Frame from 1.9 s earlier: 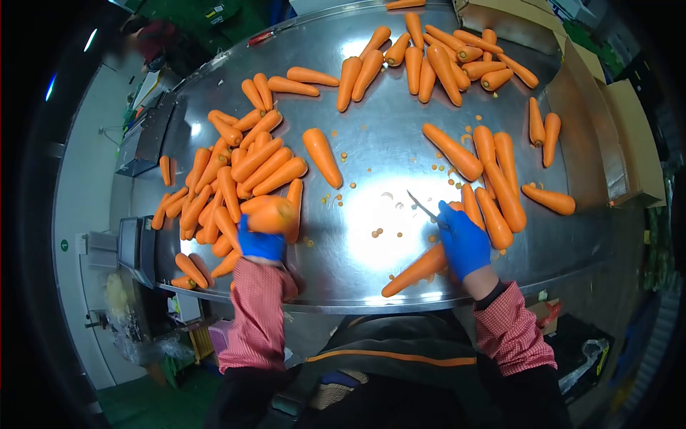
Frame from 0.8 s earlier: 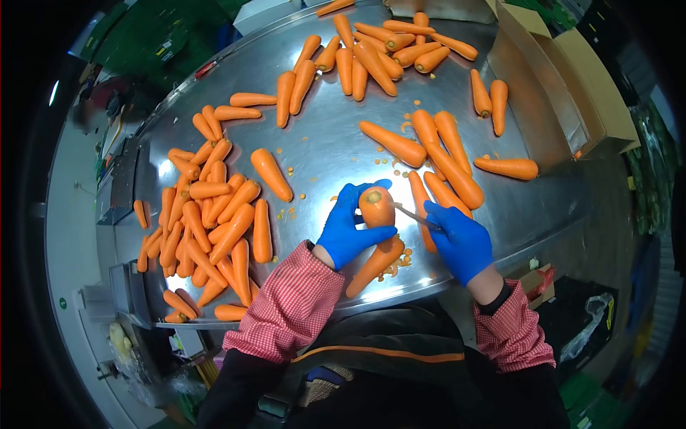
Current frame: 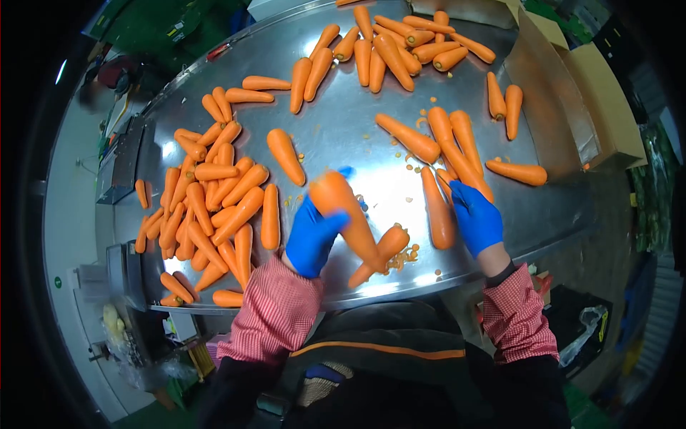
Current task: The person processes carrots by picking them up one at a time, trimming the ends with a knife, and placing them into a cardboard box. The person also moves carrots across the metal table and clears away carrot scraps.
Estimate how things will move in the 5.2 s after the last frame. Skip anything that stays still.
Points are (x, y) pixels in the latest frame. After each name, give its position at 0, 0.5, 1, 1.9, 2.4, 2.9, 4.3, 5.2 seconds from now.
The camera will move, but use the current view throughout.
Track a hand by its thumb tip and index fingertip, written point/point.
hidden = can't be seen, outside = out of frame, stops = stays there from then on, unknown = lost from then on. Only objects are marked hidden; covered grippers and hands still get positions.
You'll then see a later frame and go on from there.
curved knife: (449, 169) (361, 218) (424, 219) (393, 221) (410, 198) (407, 176) (370, 214) (421, 174)
tapered carrot: (345, 218) (330, 215) (209, 198) (218, 206) stops
tapered carrot: (436, 209) (436, 209) (435, 200) (380, 230) (352, 216) (349, 208) (204, 156) (204, 156)
large carrot: (409, 138) (409, 138) (409, 138) (409, 138) (409, 138) (409, 138) (364, 223) (349, 220)
left hand: (345, 216)/(346, 179) (295, 205)/(321, 201) (204, 206)/(223, 192) (383, 244)/(380, 211) (317, 200)/(333, 191) (318, 206)/(343, 194) (372, 240)/(359, 213) (315, 206)/(345, 198)
right hand: (454, 198)/(455, 186) (395, 223)/(389, 196) (435, 232)/(456, 220) (427, 221)/(422, 199) (430, 216)/(426, 197) (426, 193)/(423, 175) (402, 209)/(400, 197) (436, 190)/(432, 172)

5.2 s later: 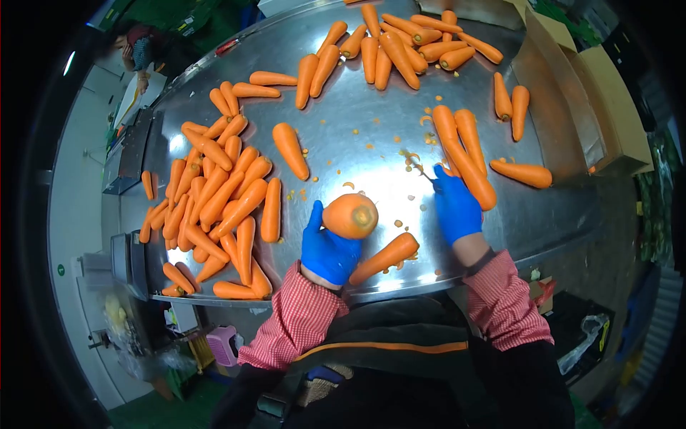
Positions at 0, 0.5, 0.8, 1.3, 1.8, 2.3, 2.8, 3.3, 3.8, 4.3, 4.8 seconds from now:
curved knife: (422, 172) (418, 190) (408, 191) (410, 197) (600, 133) (530, 177) (444, 224) (458, 192) (399, 227) (460, 186) (446, 191)
stout carrot: (458, 193) (458, 193) (458, 193) (458, 193) (458, 193) (455, 201) (409, 221) (393, 225) (381, 221) (226, 187) (220, 199)
large carrot: (349, 216) (350, 202) (344, 204) (356, 209) (607, 84) hidden hidden hidden hidden hidden hidden
long carrot: (471, 175) (471, 175) (471, 175) (471, 175) (471, 175) (471, 175) (471, 175) (471, 175) (471, 175) (468, 165) (394, 214)
left hand: (314, 199)/(345, 192) (326, 196)/(328, 165) (354, 209)/(341, 178) (371, 215)/(356, 188) (402, 218)/(411, 208) (405, 213)/(409, 210) (421, 233)/(411, 201) (404, 234)/(395, 198) (355, 214)/(386, 207) (204, 199)/(217, 182) (397, 202)/(403, 186)
right hand: (437, 188)/(433, 170) (411, 207)/(396, 226) (402, 210)/(391, 236) (393, 226)/(388, 219) (587, 130)/(564, 125) (459, 225)/(474, 210) (459, 232)/(460, 212) (468, 210)/(466, 201) (429, 222)/(428, 199) (474, 198)/(492, 179) (420, 229)/(421, 218)

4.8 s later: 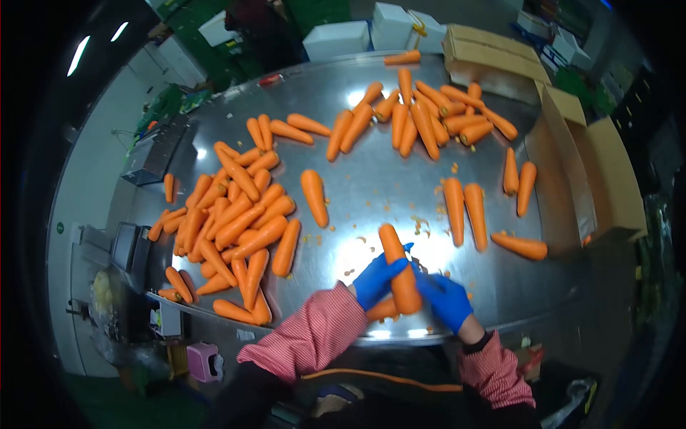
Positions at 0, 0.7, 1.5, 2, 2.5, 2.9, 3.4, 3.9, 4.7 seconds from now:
curved knife: (447, 257) (421, 264) (434, 250) (450, 220) (419, 255) (423, 255) (388, 276) (468, 226) (383, 260)
long carrot: (400, 270) (403, 283) (374, 267) (239, 197) (239, 197) (239, 197) (239, 197) hidden hidden
tapered carrot: (454, 209) (454, 209) (454, 209) (449, 208) (400, 269) (398, 280) (371, 265) (246, 211) (245, 227)
tapered carrot: (476, 214) (476, 214) (476, 214) (476, 214) (476, 214) (476, 214) (476, 214) (474, 209) (352, 261)
left hand: (404, 261)/(410, 248) (408, 297)/(401, 268) (343, 256)/(369, 251) (300, 225)/(310, 219) (403, 285)/(408, 254) (403, 296)/(404, 264) (347, 258)/(373, 256) (230, 219)/(250, 208) (354, 276)/(356, 250)
right hand: (419, 287)/(422, 278) (445, 272)/(443, 256) (442, 268)/(445, 250) (446, 239)/(452, 241) (432, 275)/(434, 260) (444, 269)/(443, 260) (414, 280)/(415, 255) (472, 240)/(490, 226) (377, 265)/(382, 252)

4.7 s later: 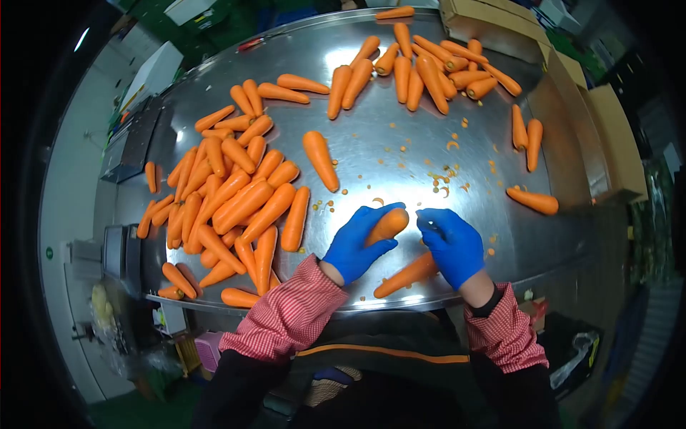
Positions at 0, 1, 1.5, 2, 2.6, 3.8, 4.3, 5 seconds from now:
curved knife: (426, 223) (392, 229) (514, 183) (510, 184) (511, 188) hidden (539, 199) (500, 212)
tapered carrot: (387, 226) (373, 226) (223, 197) (235, 189) stops
stout carrot: (534, 201) (534, 201) (539, 199) (502, 204) (504, 210) (319, 238) (365, 273) (365, 273)
large carrot: (534, 144) (534, 144) (534, 144) (534, 144) (534, 144) (535, 141) (518, 193) (504, 211)
left hand: (393, 244)/(392, 214) (343, 216)/(372, 211) (215, 206)/(229, 191) (503, 222)/(494, 196) (500, 229)/(498, 199) (310, 235)/(317, 227) (505, 213)/(521, 186) (492, 230)/(492, 200)
right hand: (420, 229)/(423, 214) (419, 234)/(419, 212) (525, 197)/(529, 185) (509, 206)/(506, 201) (525, 205)/(523, 195) (526, 161)/(540, 155) (533, 208)/(514, 208) (516, 207)/(515, 191)

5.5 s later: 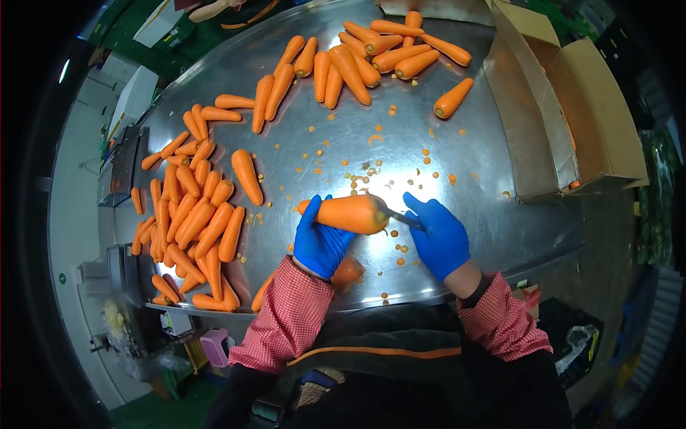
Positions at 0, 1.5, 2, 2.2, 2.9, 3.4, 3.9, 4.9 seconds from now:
curved knife: (402, 218) (384, 163) (610, 149) (616, 169) (476, 114) (398, 182) (391, 180) (407, 123)
large carrot: (347, 213) (364, 233) (512, 145) (587, 83) (561, 110) hidden hidden hidden
short carrot: (452, 99) (452, 99) (452, 99) (452, 99) (482, 109) (368, 205) (352, 221) (266, 244)
left hand: (315, 199)/(336, 192) (379, 235)/(382, 210) (384, 210)/(395, 203) (382, 212)/(393, 207) (370, 195)/(379, 193) (378, 201)/(371, 177) (362, 237)/(352, 202) (212, 253)/(221, 239)
right hand: (411, 226)/(411, 199) (370, 194)/(368, 193) (596, 131)/(564, 123) (620, 138)/(596, 120) (473, 134)/(495, 127) (418, 205)/(416, 190) (418, 191)/(413, 173) (411, 139)/(422, 122)

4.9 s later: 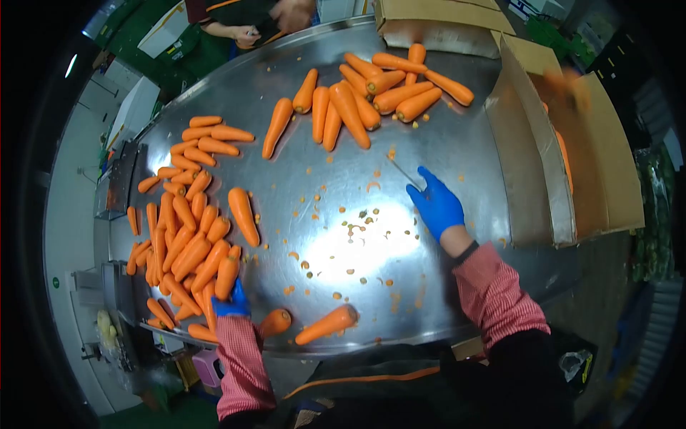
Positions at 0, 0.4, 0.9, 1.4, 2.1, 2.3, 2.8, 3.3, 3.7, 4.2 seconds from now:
curved knife: (406, 175) (394, 115) (348, 286) (345, 264) (365, 240) (375, 235) (363, 260) (358, 144) (371, 203) (346, 255)
short carrot: (265, 292) (244, 293) (255, 304) stops
thick carrot: (418, 104) (419, 99) (352, 240) (344, 272) (339, 271) (321, 271) (329, 267) (225, 325) (244, 296) (244, 296)
long carrot: (349, 115) (349, 115) (349, 115) (349, 115) (349, 115) (349, 115) (349, 115) (350, 113) (344, 167) (328, 264)
left hand: (209, 290)/(217, 275) (254, 268)/(259, 262) (340, 217)/(363, 218) (356, 289)/(345, 255) (351, 287)/(342, 256) (309, 260)/(308, 243) (296, 262)/(322, 254) (216, 299)/(226, 287) (305, 247)/(289, 223) (336, 280)/(321, 248)
right hand: (410, 193)/(422, 173) (411, 117)/(409, 92) (374, 264)/(348, 238) (379, 259)/(370, 244) (393, 240)/(384, 228) (396, 250)/(390, 234) (374, 253)/(369, 230) (355, 149)/(371, 136) (348, 172)/(348, 193) (362, 258)/(356, 240)

